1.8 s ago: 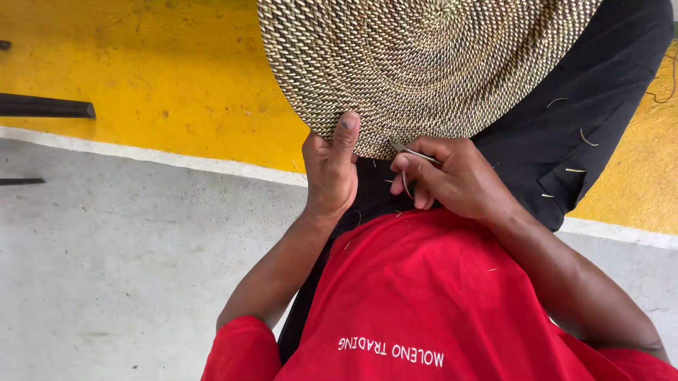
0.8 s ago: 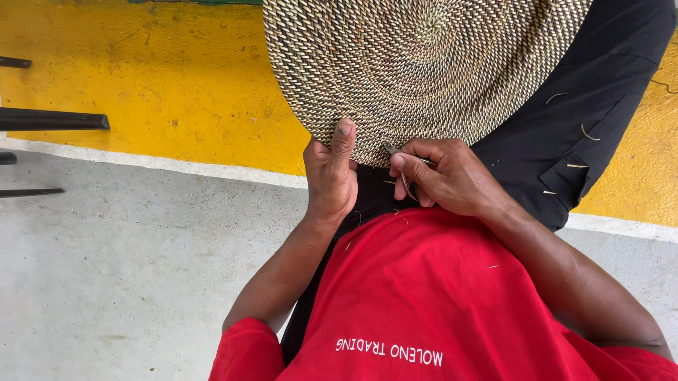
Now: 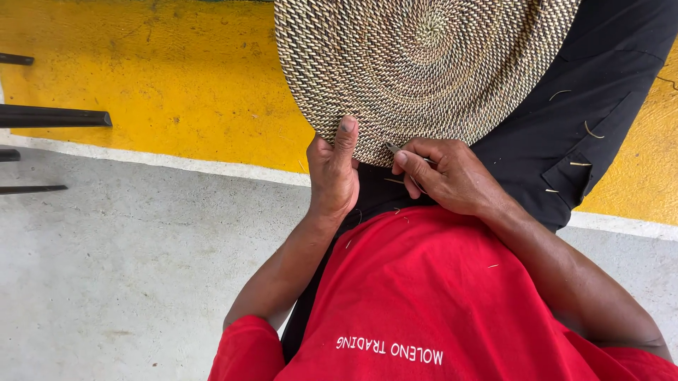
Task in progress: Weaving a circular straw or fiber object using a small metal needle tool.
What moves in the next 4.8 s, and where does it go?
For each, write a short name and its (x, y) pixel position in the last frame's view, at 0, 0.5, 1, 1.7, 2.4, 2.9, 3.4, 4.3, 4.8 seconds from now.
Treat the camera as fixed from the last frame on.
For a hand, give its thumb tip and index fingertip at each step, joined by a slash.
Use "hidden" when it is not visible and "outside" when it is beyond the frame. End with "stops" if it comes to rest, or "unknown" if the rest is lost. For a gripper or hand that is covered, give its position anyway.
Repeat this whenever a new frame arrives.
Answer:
round woven straw plate: (429, 32) (435, 39) (433, 36) (427, 38) (401, 89) (404, 78) (402, 72) (399, 63) (398, 62)
small metal nippers: (400, 156) (407, 161) (396, 155) (453, 132) (540, 75) (533, 77) (539, 66) (553, 60) (558, 59)
left hand: (347, 124)/(355, 108) (348, 121)/(359, 113) (348, 122)/(355, 110) (341, 118)/(350, 103) (309, 136)/(333, 127) (296, 119)/(311, 118) (299, 41)/(308, 36) (299, 47)/(295, 48) (294, 49)/(288, 37)
right hand: (401, 156)/(397, 173) (396, 164)/(398, 177) (399, 158)/(400, 177) (441, 137)/(428, 131) (521, 77)/(527, 65) (512, 80)/(514, 78) (516, 71)/(517, 63) (527, 65)/(528, 56) (530, 63)/(531, 51)

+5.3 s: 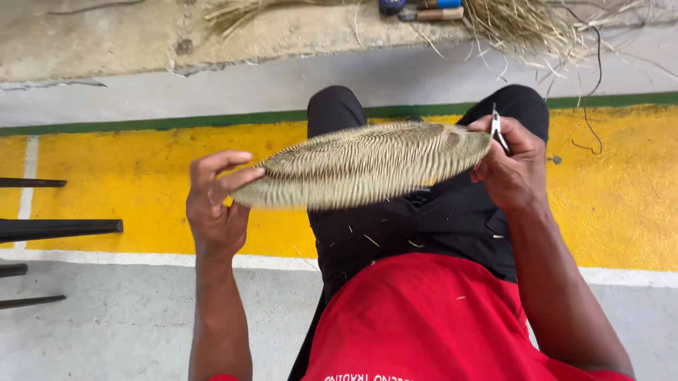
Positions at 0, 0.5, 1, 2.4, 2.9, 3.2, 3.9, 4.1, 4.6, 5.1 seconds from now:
round woven straw plate: (362, 164) (349, 164) (349, 144) (340, 149) (342, 151) (341, 151) (346, 152) (345, 151) (344, 155) (344, 165)
small metal nippers: (497, 128) (456, 181) (452, 173) (339, 237) (340, 237) (342, 235) (344, 234) (344, 232) (358, 254) (366, 220)
left hand: (264, 186)/(255, 171) (256, 200)/(275, 188) (268, 184)/(277, 188) (312, 213)/(313, 205) (314, 214)/(316, 208) (313, 216)/(316, 208) (315, 214)/(318, 208) (316, 215)/(318, 211) (314, 216)/(313, 202) (317, 219)/(314, 202)
right hand: (480, 138)/(475, 131) (442, 190)/(435, 181) (435, 179)/(433, 172) (332, 230)/(337, 246) (330, 231)/(339, 248) (329, 224)/(341, 246) (334, 226)/(343, 246) (334, 222)/(344, 244) (345, 245)/(358, 261) (354, 212)/(364, 227)

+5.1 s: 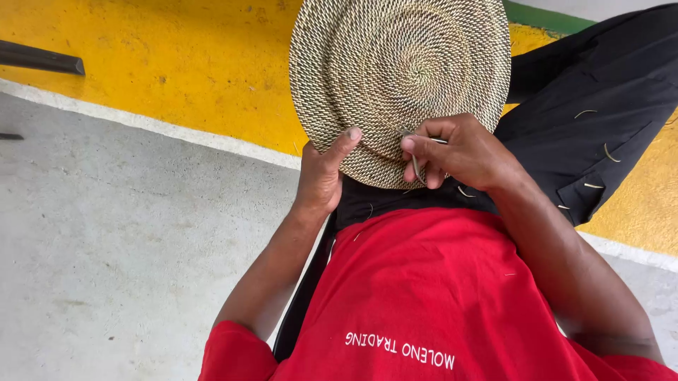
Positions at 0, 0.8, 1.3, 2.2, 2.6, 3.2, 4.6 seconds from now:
round woven straw plate: (407, 74) (406, 77) (405, 75) (406, 80) (404, 78) (406, 74) (444, 51)
small metal nippers: (415, 151) (402, 137) (411, 133) (398, 146) (398, 143) (476, 95) (446, 69)
left hand: (355, 136)/(350, 113) (354, 137)/(352, 115) (356, 137)/(350, 110) (356, 139)/(349, 113) (355, 136)/(351, 115) (341, 125)/(325, 92) (353, 99)/(352, 83)
right hand: (405, 139)/(408, 158) (392, 126)/(396, 151) (403, 109)/(404, 145) (389, 129)/(395, 160) (390, 124)/(396, 158) (484, 79)/(465, 96) (449, 55)/(438, 92)

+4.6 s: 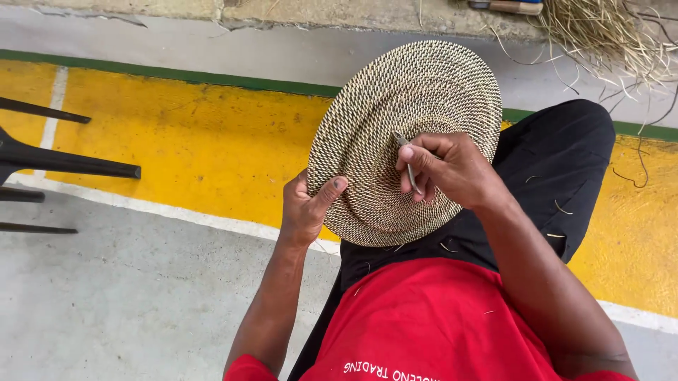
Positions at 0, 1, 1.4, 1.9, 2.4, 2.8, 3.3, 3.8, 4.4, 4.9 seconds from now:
round woven straw plate: (405, 144) (405, 148) (405, 150) (396, 163) (398, 152) (403, 153) (396, 144) (395, 122) (418, 114) (429, 74)
small metal nippers: (407, 156) (409, 149) (546, 97) (511, 116) (533, 113) (552, 101) (594, 78) (540, 132) (529, 137) (551, 127)
left hand: (341, 180)/(342, 169) (347, 179)/(349, 172) (332, 174)/(341, 173) (320, 135)/(318, 139) (365, 108)/(353, 97) (343, 127)/(329, 122) (326, 118)/(321, 108) (311, 137)/(300, 115) (306, 129)/(311, 116) (319, 101)/(315, 83)
right hand: (406, 147)/(405, 172) (414, 134)/(404, 162) (540, 94)/(531, 87) (501, 117)/(495, 110) (518, 118)/(511, 107) (507, 115)/(535, 87) (561, 81)/(553, 79) (522, 133)/(512, 127) (504, 141)/(516, 127) (521, 132)/(527, 122)

